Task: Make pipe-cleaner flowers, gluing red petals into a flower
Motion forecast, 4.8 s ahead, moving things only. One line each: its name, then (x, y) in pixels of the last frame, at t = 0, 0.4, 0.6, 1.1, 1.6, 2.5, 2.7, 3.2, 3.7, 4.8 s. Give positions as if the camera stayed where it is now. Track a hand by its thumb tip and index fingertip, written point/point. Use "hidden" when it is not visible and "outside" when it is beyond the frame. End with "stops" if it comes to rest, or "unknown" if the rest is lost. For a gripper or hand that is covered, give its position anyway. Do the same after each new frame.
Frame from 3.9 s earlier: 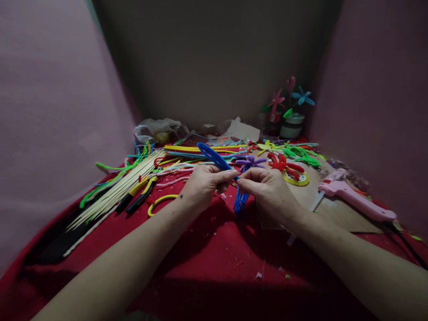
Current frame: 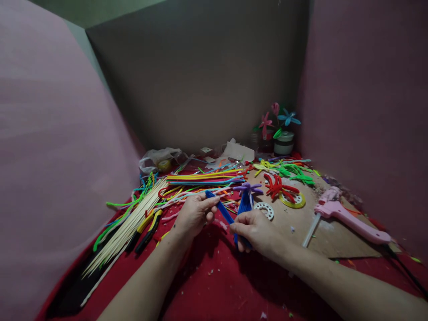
left hand: (221, 198)/(216, 204) (217, 197)/(212, 199) (218, 194)/(214, 197) (212, 190)/(211, 193) (215, 198)/(214, 200) (225, 213)/(222, 213) (225, 214)/(223, 212) (227, 215)/(225, 214) (225, 218)/(224, 214) (225, 215)/(223, 209)
right hand: (230, 227)/(236, 239) (230, 230)/(238, 244) (230, 228)/(236, 239) (233, 228)/(239, 237) (228, 229)/(233, 239) (230, 221)/(233, 231) (229, 220)/(231, 231) (229, 220)/(231, 232) (231, 220)/(229, 232) (230, 222)/(233, 235)

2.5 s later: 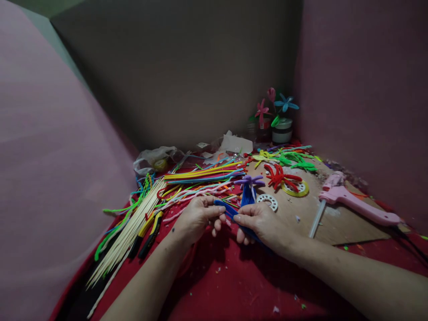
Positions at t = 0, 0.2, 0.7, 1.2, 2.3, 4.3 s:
blue pipe-cleaner loop petal: (230, 211) (230, 212) (231, 211) (230, 213) (231, 210) (239, 225)
left hand: (227, 210)/(224, 210) (227, 211)/(225, 209) (229, 211)/(227, 211) (228, 215)/(226, 211) (227, 212)/(225, 206) (227, 200)/(223, 207)

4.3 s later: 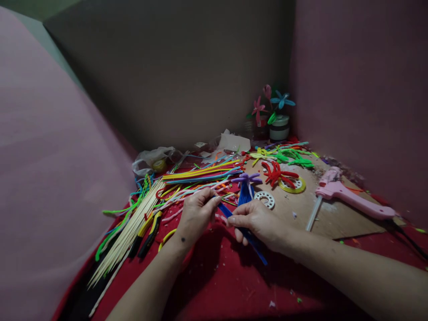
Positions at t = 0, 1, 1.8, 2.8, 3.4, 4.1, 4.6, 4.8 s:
blue pipe-cleaner loop petal: (235, 223) (227, 212) (225, 203) (230, 206) (228, 189) (228, 189) (228, 189) (232, 207)
purple pipe-cleaner flower on a stem: (246, 178) (246, 178) (246, 178) (249, 172) (253, 159) (254, 155) (259, 157) (261, 154)
white perforated spool: (264, 201) (264, 201) (264, 201) hidden (255, 194) (254, 192) hidden hidden
left hand: (223, 199)/(219, 205) (231, 207)/(228, 219) (230, 206)/(227, 212) (230, 209)/(233, 212) (261, 205)/(256, 213) (250, 202)/(246, 214) (244, 195)/(240, 208) (235, 205)/(226, 213)
right hand: (228, 223)/(234, 232) (228, 220)/(232, 229) (260, 166)/(251, 178) (254, 188)/(255, 193) (249, 178)/(251, 183) (250, 183)/(241, 183) (245, 181)/(250, 189) (248, 177)/(253, 185)

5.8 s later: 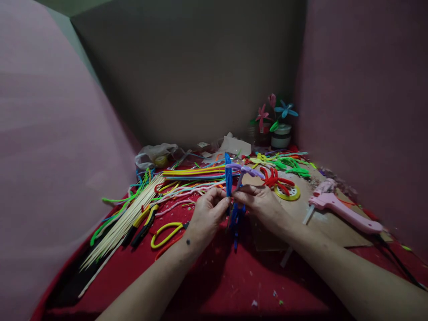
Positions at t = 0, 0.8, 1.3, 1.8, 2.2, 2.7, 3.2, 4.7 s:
blue pipe-cleaner loop petal: (229, 178) (236, 174) (237, 176) (236, 175) (237, 173) (240, 172) (234, 169) (247, 176)
left hand: (234, 198)/(230, 202) (234, 199)/(235, 198) (235, 199)/(233, 200) (236, 202)/(235, 202) (237, 202)/(236, 200) (233, 201)/(237, 205) (229, 198)/(229, 206) (231, 203)/(229, 212)
right hand: (232, 196)/(235, 202) (239, 190)/(238, 205) (238, 195)/(240, 208) (235, 195)/(240, 209) (233, 194)/(233, 202) (233, 195)/(230, 200) (232, 199)/(228, 197) (231, 200)/(229, 196)

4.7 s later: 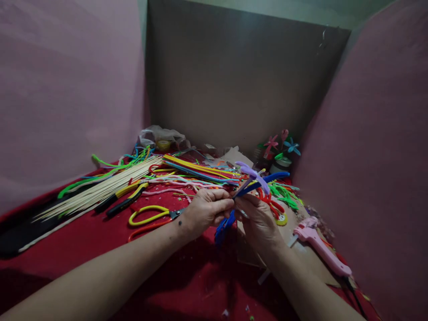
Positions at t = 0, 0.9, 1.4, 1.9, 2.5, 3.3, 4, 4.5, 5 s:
blue pipe-cleaner loop petal: (261, 182) (253, 175) (248, 174) (246, 173) (255, 177) (260, 176) (256, 181) (252, 177) (253, 179)
purple pipe-cleaner flower on a stem: (253, 175) (256, 179) (256, 176) (256, 175) (253, 172) (253, 173) (253, 178) (258, 180) (258, 183)

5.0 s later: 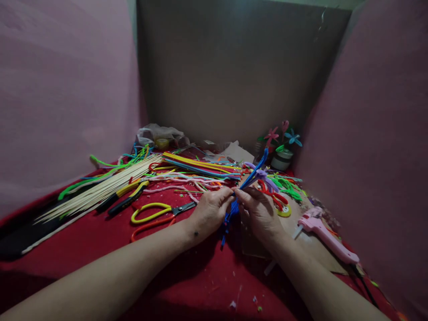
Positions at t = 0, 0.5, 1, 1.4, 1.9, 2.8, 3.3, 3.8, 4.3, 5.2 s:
blue pipe-cleaner loop petal: (255, 170) (250, 168) (254, 172) (256, 169) (257, 170) (265, 178) (263, 174) (261, 167) (256, 170) (251, 171)
purple pipe-cleaner flower on a stem: (260, 174) (263, 168) (261, 170) (256, 165) (255, 163) (261, 169) (256, 165) (257, 166) (261, 174) (261, 173)
right hand: (239, 192)/(236, 194) (239, 194)/(235, 187) (239, 190)/(235, 190) (239, 193)/(233, 187) (238, 193)/(233, 186) (238, 191)/(235, 194) (237, 194)/(232, 189) (238, 195)/(235, 189) (235, 193)/(233, 196) (239, 191)/(234, 196)

